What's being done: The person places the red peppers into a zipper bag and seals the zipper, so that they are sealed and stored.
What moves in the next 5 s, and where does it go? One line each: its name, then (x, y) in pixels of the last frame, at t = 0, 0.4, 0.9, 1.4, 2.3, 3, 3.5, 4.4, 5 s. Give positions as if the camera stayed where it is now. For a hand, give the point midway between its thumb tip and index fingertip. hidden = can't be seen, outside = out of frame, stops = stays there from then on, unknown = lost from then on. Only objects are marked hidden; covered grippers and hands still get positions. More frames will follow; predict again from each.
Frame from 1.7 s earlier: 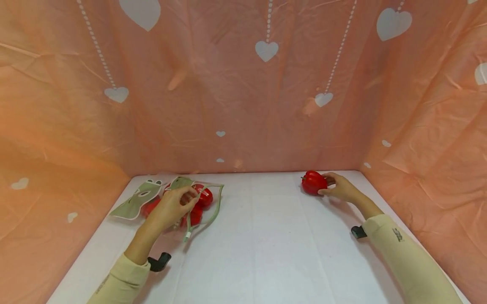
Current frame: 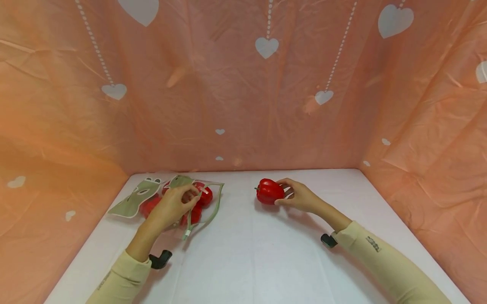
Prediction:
red bell pepper: (269, 192) (256, 196) (240, 199) (227, 202) (218, 198) (214, 198) (212, 197) (207, 197) (204, 195)
right hand: (273, 194) (259, 198) (242, 201) (229, 203) (225, 199) (220, 199) (218, 200) (212, 199) (209, 203)

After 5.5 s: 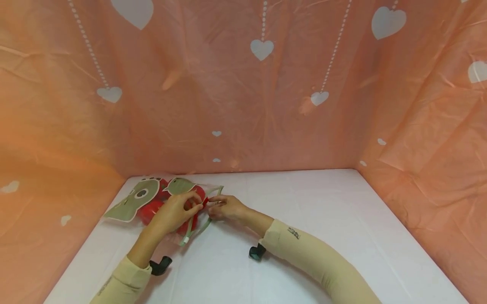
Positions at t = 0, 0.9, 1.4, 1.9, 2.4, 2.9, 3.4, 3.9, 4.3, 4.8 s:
left hand: (199, 208) (185, 228) (177, 240) (172, 250) (173, 255) (176, 252) (179, 247) stops
right hand: (205, 207) (203, 225) (196, 238) (186, 250) (183, 252) (179, 247) (182, 242) (183, 239) (185, 237) (190, 229)

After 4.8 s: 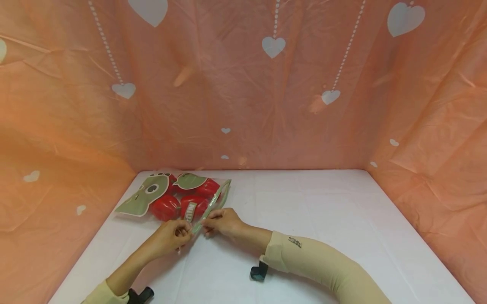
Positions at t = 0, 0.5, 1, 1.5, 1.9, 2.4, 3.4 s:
right hand: (198, 224) (201, 219) (205, 212) (211, 205) (217, 199) (223, 191) (229, 180)

